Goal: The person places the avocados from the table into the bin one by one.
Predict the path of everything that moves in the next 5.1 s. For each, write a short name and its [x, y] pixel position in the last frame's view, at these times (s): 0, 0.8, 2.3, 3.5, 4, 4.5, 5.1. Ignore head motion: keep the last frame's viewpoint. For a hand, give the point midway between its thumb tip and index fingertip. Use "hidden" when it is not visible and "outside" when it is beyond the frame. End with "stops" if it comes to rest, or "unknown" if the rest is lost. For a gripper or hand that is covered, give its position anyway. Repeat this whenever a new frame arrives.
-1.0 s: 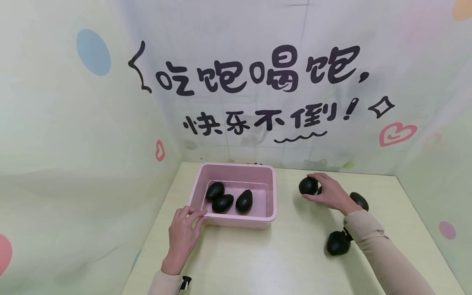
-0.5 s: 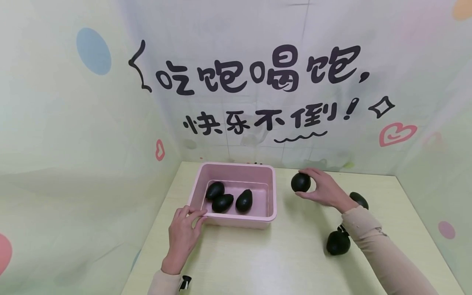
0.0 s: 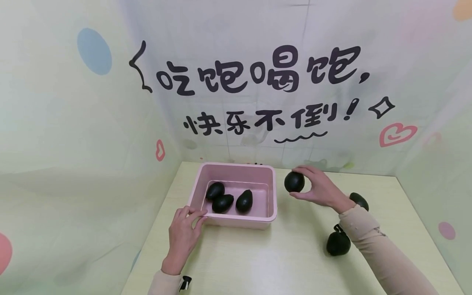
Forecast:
dark green avocado: [294, 182] [285, 182] [263, 191] [258, 198] [258, 198] [255, 210] [255, 210]
right hand: [285, 182] [276, 182] [253, 192] [247, 199] [246, 199] [249, 194] [252, 194]

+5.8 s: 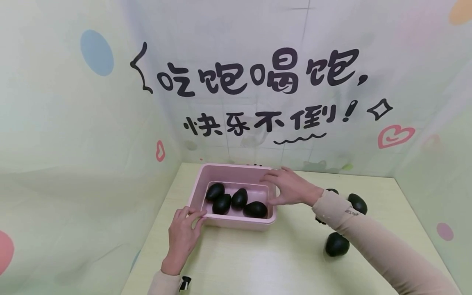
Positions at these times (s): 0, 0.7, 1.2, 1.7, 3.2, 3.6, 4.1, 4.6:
right hand: [257, 191] [262, 186] [267, 185] [276, 189] [303, 214] [308, 219] [312, 226] [319, 233]

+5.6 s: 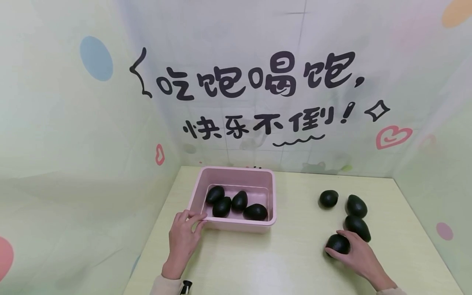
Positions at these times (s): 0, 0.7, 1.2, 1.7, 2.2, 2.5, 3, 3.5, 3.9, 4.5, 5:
dark green avocado: [338, 246] [338, 247] [339, 246] [339, 244] [340, 242] [340, 238] [341, 233] [339, 228] [336, 222] [330, 213] [327, 211]
right hand: [324, 240] [325, 244] [325, 243] [325, 241] [326, 238] [327, 235] [327, 230] [325, 226] [322, 219] [316, 212] [313, 211]

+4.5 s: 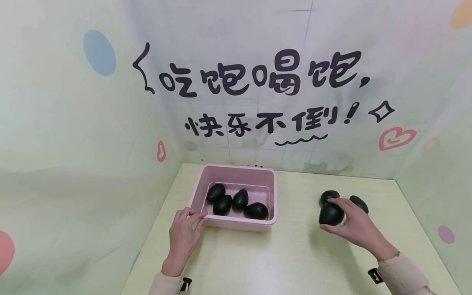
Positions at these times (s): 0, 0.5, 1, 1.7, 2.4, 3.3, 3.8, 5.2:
dark green avocado: [332, 214] [329, 211] [324, 207] [315, 200] [307, 194] [292, 194] [290, 194] [278, 187]
right hand: [318, 212] [314, 211] [309, 207] [301, 200] [292, 194] [279, 195] [277, 195] [265, 189]

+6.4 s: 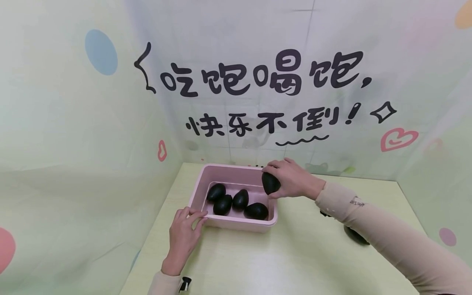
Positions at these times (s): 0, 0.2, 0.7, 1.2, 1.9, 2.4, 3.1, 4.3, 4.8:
dark green avocado: [271, 183] [268, 184] [259, 204] stops
right hand: [259, 185] [259, 184] [263, 183] [269, 182] [280, 183] [289, 183] [300, 185] [315, 189] [321, 188]

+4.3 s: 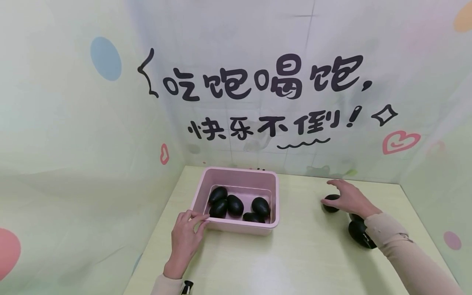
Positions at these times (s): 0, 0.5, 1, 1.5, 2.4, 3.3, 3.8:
dark green avocado: [332, 203] [332, 203] [332, 203] [333, 203] [332, 203] [332, 200] [325, 196]
right hand: [317, 192] [322, 191] [321, 193] [323, 197] [323, 201] [322, 199] [316, 195]

